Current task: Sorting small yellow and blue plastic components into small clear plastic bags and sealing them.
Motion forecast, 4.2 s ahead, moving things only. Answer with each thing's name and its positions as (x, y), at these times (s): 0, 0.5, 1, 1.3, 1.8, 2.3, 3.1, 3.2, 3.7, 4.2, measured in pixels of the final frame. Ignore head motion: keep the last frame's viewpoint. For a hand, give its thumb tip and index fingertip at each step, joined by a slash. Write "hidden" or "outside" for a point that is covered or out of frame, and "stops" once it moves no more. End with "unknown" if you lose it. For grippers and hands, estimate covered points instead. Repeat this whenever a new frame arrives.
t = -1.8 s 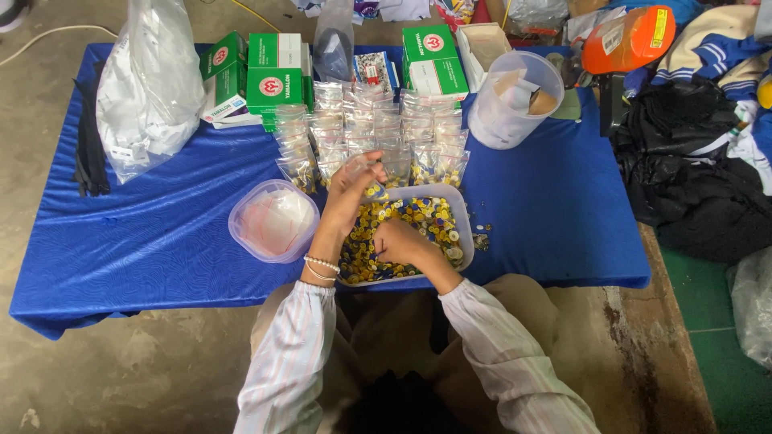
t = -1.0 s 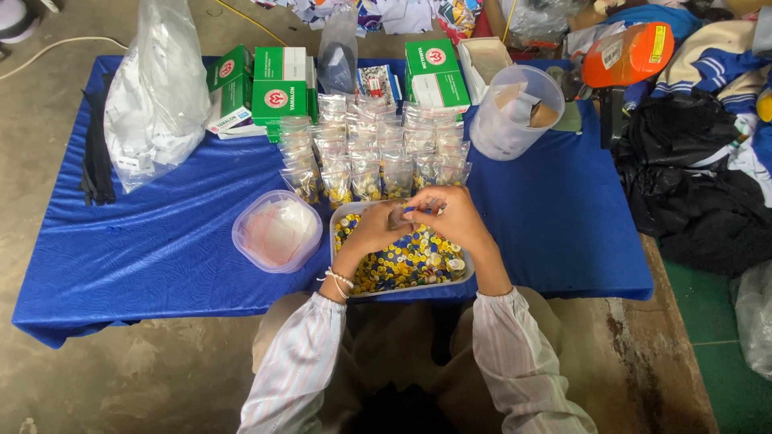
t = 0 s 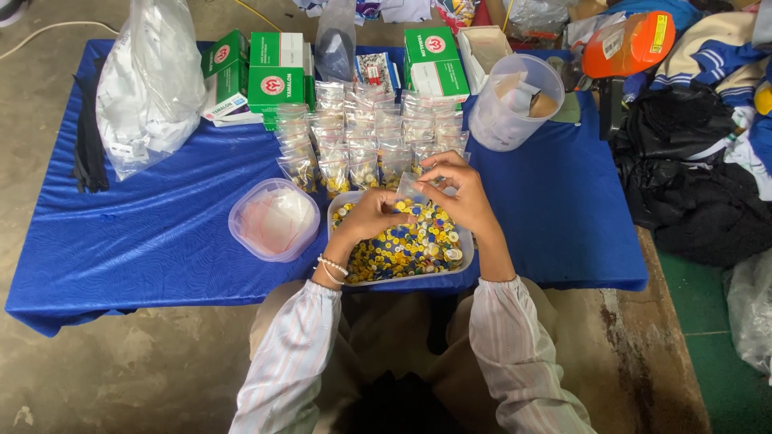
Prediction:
small clear zip bag of buttons: (409, 193) (387, 184) (386, 190) (389, 192) (393, 194) (399, 202) (382, 187) (384, 187) (400, 205) (399, 191)
left hand: (411, 218)/(410, 202) (414, 184)/(397, 191) (418, 185)/(405, 188) (409, 183)/(407, 181) (415, 188)/(403, 199) (416, 201)/(401, 211) (393, 180)/(399, 173) (399, 184)/(404, 179) (416, 212)/(420, 200) (390, 220)/(385, 199)
right hand: (418, 184)/(417, 180) (421, 177)/(421, 172) (421, 223)/(421, 224) (419, 234)/(422, 227) (430, 208)/(427, 198) (410, 199)/(409, 186) (406, 234)/(410, 222) (414, 216)/(415, 202) (416, 201)/(408, 195) (419, 176)/(414, 168)

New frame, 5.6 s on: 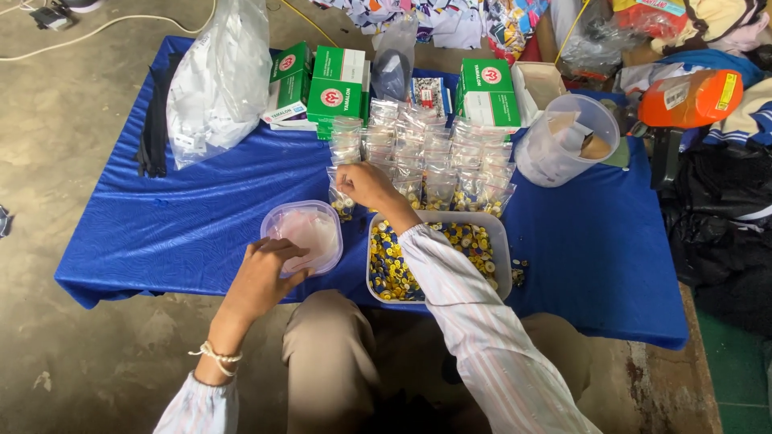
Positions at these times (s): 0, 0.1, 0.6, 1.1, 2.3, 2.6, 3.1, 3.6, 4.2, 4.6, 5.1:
small clear zip bag: hidden hidden (335, 214) (439, 230) (430, 219) (430, 210) (435, 218) (433, 230) (436, 228) (443, 233) (416, 208)
left hand: (309, 273)/(306, 258) (309, 270)/(307, 262) (326, 234)/(331, 230) (441, 230)/(436, 210) (426, 226)/(425, 223) (433, 222)/(420, 229) (438, 228)/(433, 232) (419, 236)/(434, 215) (408, 239)/(404, 215) (450, 243)/(440, 235) (426, 217)/(418, 190)
right hand: (339, 189)/(338, 187) (343, 186)/(342, 179) (405, 203)/(400, 206) (451, 235)/(446, 233) (439, 226)/(441, 218) (445, 220)/(435, 223) (441, 220)/(442, 214) (430, 229)/(432, 229) (455, 229)/(467, 225) (436, 238)/(447, 240) (466, 235)/(465, 227)

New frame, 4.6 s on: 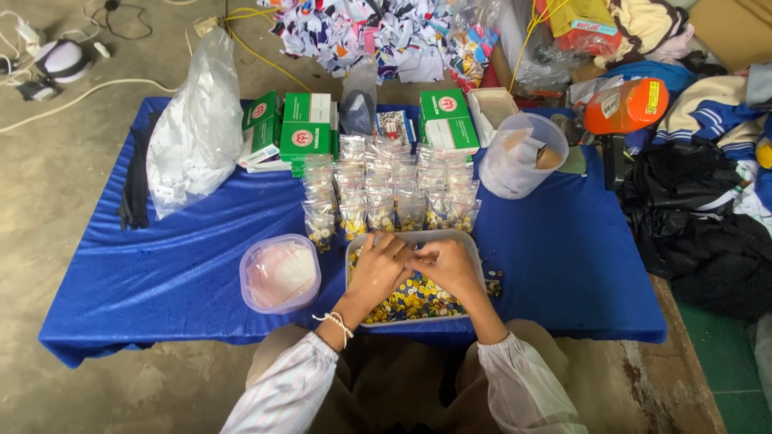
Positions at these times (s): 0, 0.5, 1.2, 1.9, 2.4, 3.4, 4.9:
small clear zip bag: (410, 253) (380, 232) (385, 234) (394, 242) (417, 248) (398, 246) (394, 227)
left hand: (416, 262)/(406, 255) (390, 240)/(380, 215) (395, 243)/(389, 215) (400, 251)/(399, 220) (419, 260)/(415, 239) (406, 252)/(403, 230) (403, 236)/(401, 212)
right hand: (405, 259)/(416, 259) (436, 253)/(434, 245) (431, 263)/(433, 246) (425, 262)/(431, 253) (435, 250)/(429, 236) (448, 246)/(440, 241) (420, 264)/(422, 246)

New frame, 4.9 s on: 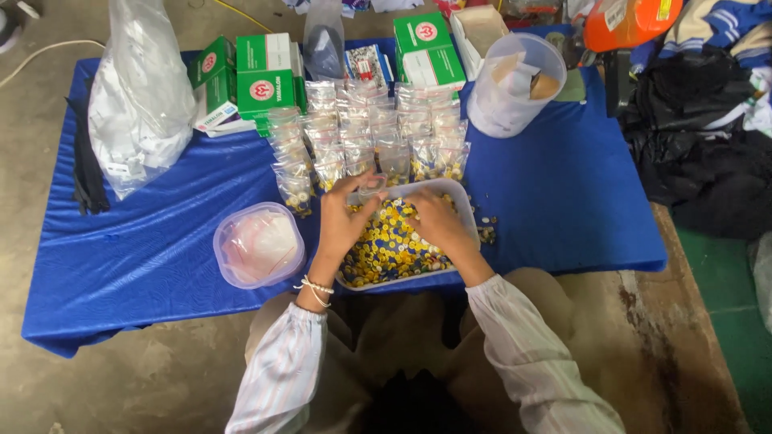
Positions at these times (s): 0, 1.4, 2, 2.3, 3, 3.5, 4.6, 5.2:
small clear zip bag: (370, 187) (396, 212) (392, 210) (382, 200) (382, 208) (398, 210) (374, 204) (388, 212)
small white button: hidden hidden hidden hidden hidden hidden (412, 221) (405, 197)
left hand: (382, 196)/(376, 169) (405, 219)/(400, 194) (404, 219)/(398, 200) (390, 210)/(382, 190) (393, 215)/(382, 201) (403, 217)/(390, 207) (381, 207)/(375, 194) (401, 219)/(390, 205)
right hand: (406, 222)/(407, 203) (407, 207)/(399, 200) (398, 207)/(403, 200) (430, 226)/(434, 220) (414, 209)/(411, 200) (408, 202)/(404, 195) (403, 230)/(402, 222) (397, 203)/(396, 188)

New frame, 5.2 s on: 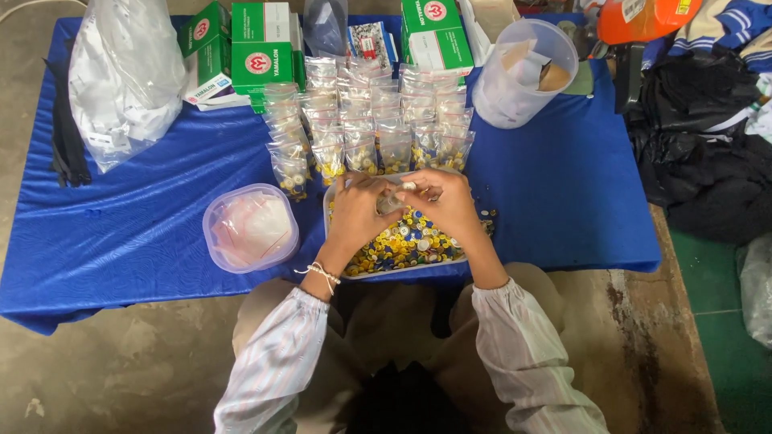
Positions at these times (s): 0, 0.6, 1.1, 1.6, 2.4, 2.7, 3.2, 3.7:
small clear zip bag: (390, 200) (380, 190) (380, 195) (393, 196) (418, 195) (419, 195) (402, 193) (370, 185)
small white button: hidden hidden (413, 209) (410, 188) hidden hidden hidden hidden
left hand: (403, 208)/(392, 193) (389, 200)/(378, 181) (391, 205)/(382, 182) (403, 206)/(395, 186) (420, 219)/(414, 200) (417, 212)/(413, 204) (416, 207)/(402, 176) (390, 191)/(375, 160)
right hand: (400, 192)/(399, 175) (402, 227)/(411, 225) (412, 213)/(408, 200) (408, 192)/(407, 178) (434, 187)/(424, 172) (434, 188)/(423, 176) (406, 187)/(409, 175) (396, 219)/(405, 227)

